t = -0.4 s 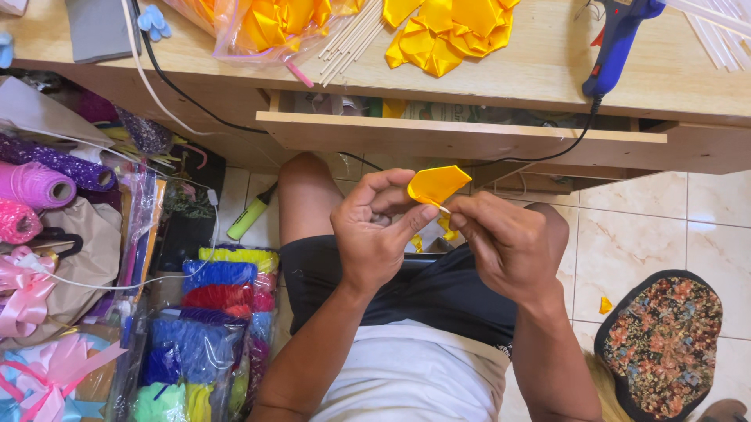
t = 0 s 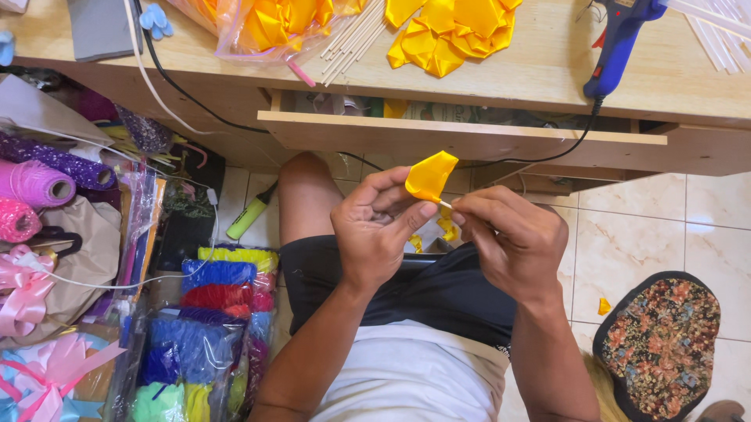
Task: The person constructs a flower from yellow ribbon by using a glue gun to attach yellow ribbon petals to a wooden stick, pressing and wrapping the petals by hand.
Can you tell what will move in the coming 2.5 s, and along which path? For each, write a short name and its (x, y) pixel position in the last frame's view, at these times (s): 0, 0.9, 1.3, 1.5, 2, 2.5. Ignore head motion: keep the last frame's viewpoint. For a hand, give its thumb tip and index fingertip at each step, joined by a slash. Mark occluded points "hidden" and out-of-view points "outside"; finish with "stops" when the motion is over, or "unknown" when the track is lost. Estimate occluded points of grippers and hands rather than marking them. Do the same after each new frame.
yellow ribbon petal: (429, 177) (438, 186) (439, 196) (439, 198) stops
thin wooden stick: (446, 205) (453, 210) (452, 214) (453, 218) (459, 219) (455, 214)
left hand: (433, 208)/(411, 170) (435, 214)/(414, 172) (441, 215)/(414, 175) (444, 220)/(417, 177) (450, 223)/(431, 167) (448, 220)/(424, 169)
right hand: (457, 203)/(452, 215) (458, 206)/(454, 217) (455, 213)/(447, 226) (459, 216)/(448, 228) (470, 216)/(456, 228) (459, 215)/(456, 224)

